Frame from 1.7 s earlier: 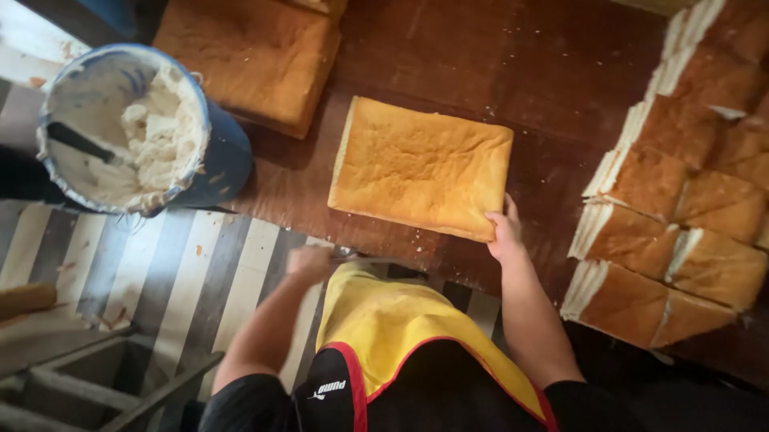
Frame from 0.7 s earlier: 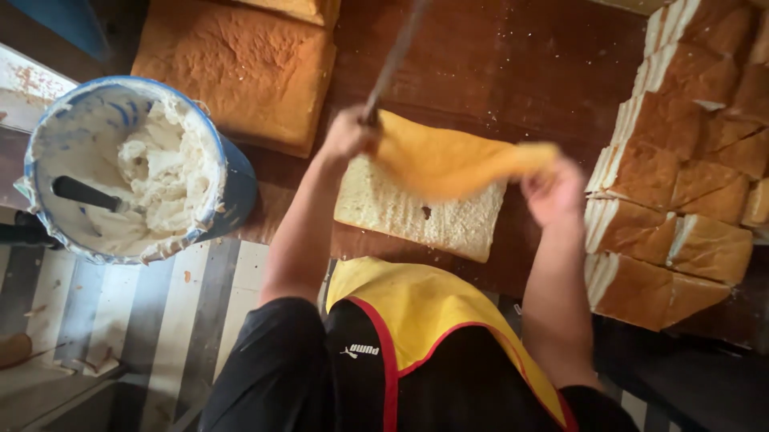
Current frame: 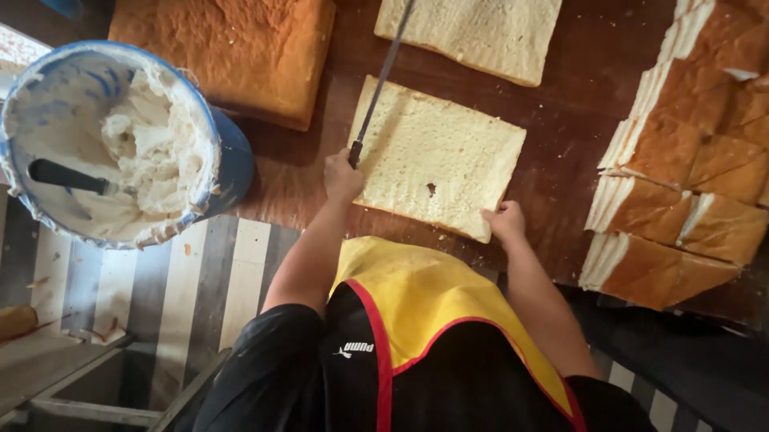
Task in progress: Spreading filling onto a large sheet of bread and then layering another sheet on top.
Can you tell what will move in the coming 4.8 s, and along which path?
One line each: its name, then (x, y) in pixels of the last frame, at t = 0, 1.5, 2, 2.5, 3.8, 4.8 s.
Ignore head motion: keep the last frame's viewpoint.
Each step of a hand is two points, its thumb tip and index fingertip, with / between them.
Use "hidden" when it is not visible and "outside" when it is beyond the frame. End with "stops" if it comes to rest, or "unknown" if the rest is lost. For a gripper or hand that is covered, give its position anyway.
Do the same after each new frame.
long bread knife: (383, 77) (343, 115) stops
black-handled icing spatula: (106, 187) outside outside (47, 218) (72, 213) (360, 160)
left hand: (357, 162)/(352, 151) (41, 126)/(28, 130) outside (61, 210)/(60, 212) (115, 208)/(134, 222) (327, 218)/(330, 194)
right hand: (484, 210)/(504, 202) (501, 201)/(523, 212) unknown

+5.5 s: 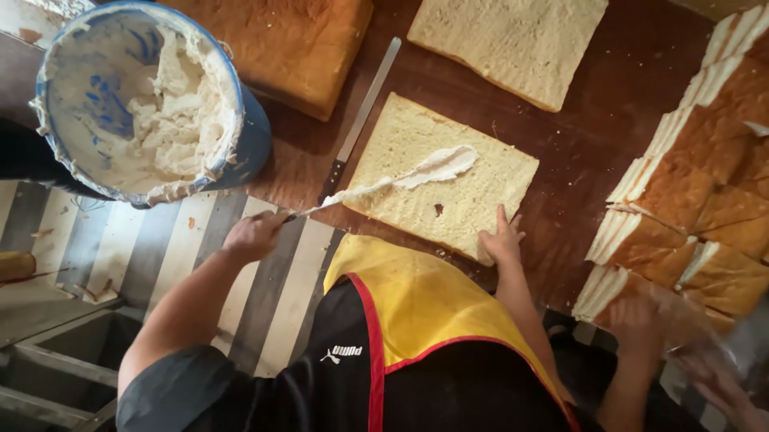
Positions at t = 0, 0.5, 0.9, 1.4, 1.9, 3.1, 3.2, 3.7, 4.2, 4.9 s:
black-handled icing spatula: (339, 198) (378, 178) (318, 210) (234, 122) (257, 157) (275, 130) (293, 128) (381, 186) (333, 202) (451, 202)
left hand: (280, 225)/(293, 213) (342, 212)/(341, 209) (260, 242)/(257, 246) (232, 216)/(235, 222) (296, 230)/(298, 231) (316, 198)/(316, 179) (333, 208)/(330, 184) (351, 233)/(357, 223) (304, 239)/(303, 229) (422, 232)/(423, 226)
right hand: (479, 229)/(503, 201) (482, 231)/(506, 204) (482, 229)/(506, 202) (485, 229)/(510, 201) (481, 230)/(509, 201) (482, 230)/(511, 202) (482, 230)/(511, 203) (478, 236)/(506, 208) (476, 232)/(505, 206) (457, 267)/(491, 240)

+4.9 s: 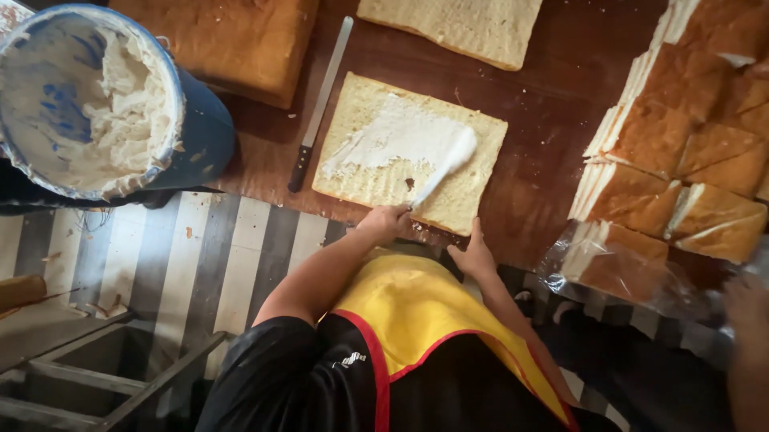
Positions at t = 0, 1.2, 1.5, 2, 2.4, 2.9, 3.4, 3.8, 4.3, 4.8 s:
black-handled icing spatula: (434, 181) (427, 183) (429, 178) (417, 190) (426, 196) (408, 143) (336, 109) (331, 136) (356, 159) (349, 122)
left hand: (408, 215)/(409, 209) (382, 207)/(384, 199) (395, 200)/(397, 196) (376, 202)/(379, 196) (382, 206)/(382, 204) (367, 179)/(374, 166) (315, 162)/(313, 149) (305, 178)/(304, 164) (306, 185)/(320, 167) (317, 161)/(322, 147)
right hand: (449, 247)/(481, 215) (485, 218)/(474, 208) (475, 240)/(466, 233) (473, 282)/(474, 278) (480, 261)/(481, 255) (464, 230)/(499, 206) (462, 230)/(503, 205) (462, 233)/(501, 205) stops

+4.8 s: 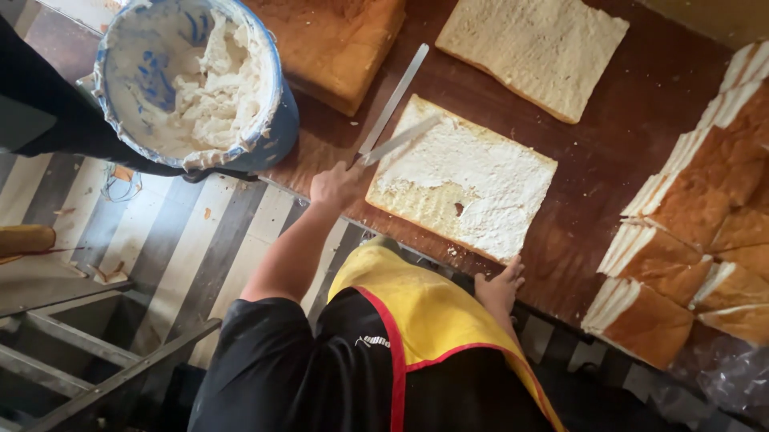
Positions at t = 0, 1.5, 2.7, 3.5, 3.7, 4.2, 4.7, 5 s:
black-handled icing spatula: (389, 145) (321, 120) (386, 244) (404, 193) (415, 223) (420, 235) (399, 230) (328, 209)
left hand: (353, 177)/(359, 164) (320, 215)/(309, 195) (339, 254)/(342, 248) (372, 226)/(371, 221) (373, 245)/(376, 238) (378, 248)/(380, 243) (349, 250)/(356, 243) (297, 239)/(302, 230)
right hand: (479, 274)/(522, 255) (485, 271)/(528, 252) (483, 272)/(522, 252) (477, 269)/(515, 244) stops

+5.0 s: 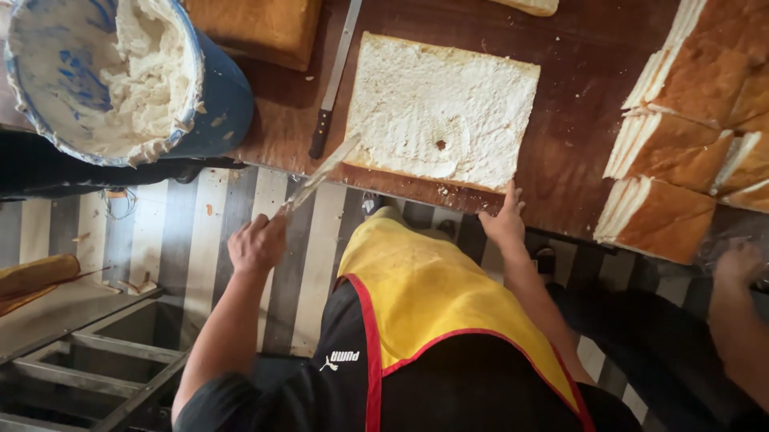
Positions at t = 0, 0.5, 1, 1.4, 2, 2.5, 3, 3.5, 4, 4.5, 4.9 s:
black-handled icing spatula: (312, 182) (426, 183) (386, 172) (332, 173) (387, 165) (331, 94) (335, 62) (414, 127) (413, 146) (424, 108) (486, 152)
left hand: (286, 219)/(291, 210) (385, 226)/(390, 198) (353, 228)/(354, 205) (319, 221)/(312, 206) (349, 200)/(348, 182) (322, 150)/(310, 131) (327, 106)/(321, 95) (401, 167)/(402, 160) (387, 187)/(388, 181) (411, 148)/(411, 140) (448, 176)/(453, 165)

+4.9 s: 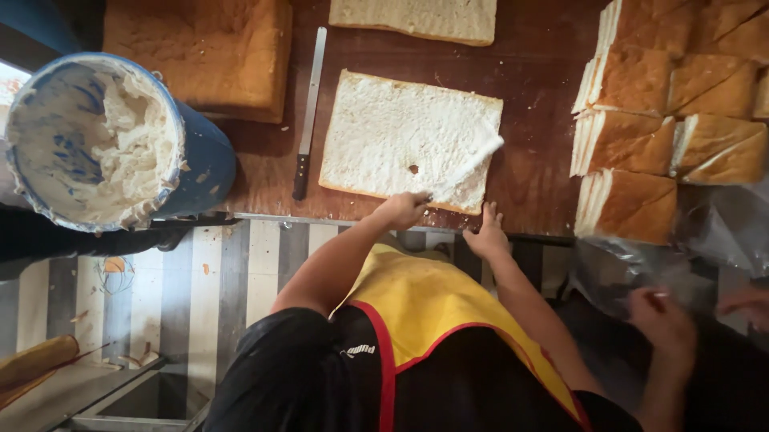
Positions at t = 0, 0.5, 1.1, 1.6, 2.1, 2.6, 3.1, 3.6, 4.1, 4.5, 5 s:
black-handled icing spatula: (454, 176) (389, 144) (449, 193) (412, 213) (438, 201) (455, 165) (410, 207) (407, 224) (399, 208) (328, 235) (391, 206)
left hand: (423, 203)/(427, 193) (382, 183)/(380, 175) (411, 220)/(416, 207) (374, 243)/(380, 231) (399, 220)/(405, 208) (415, 192)/(433, 183) (370, 233)/(379, 220) (353, 248)/(368, 236) (367, 231)/(364, 242) (296, 264)/(288, 272) (353, 235)/(346, 243)
right hand: (464, 233)/(488, 200) (469, 219)/(490, 201) (473, 214)/(493, 203) (475, 216)/(493, 202) (472, 219)/(488, 204) (472, 220)/(476, 220) (474, 223)/(476, 214) stops

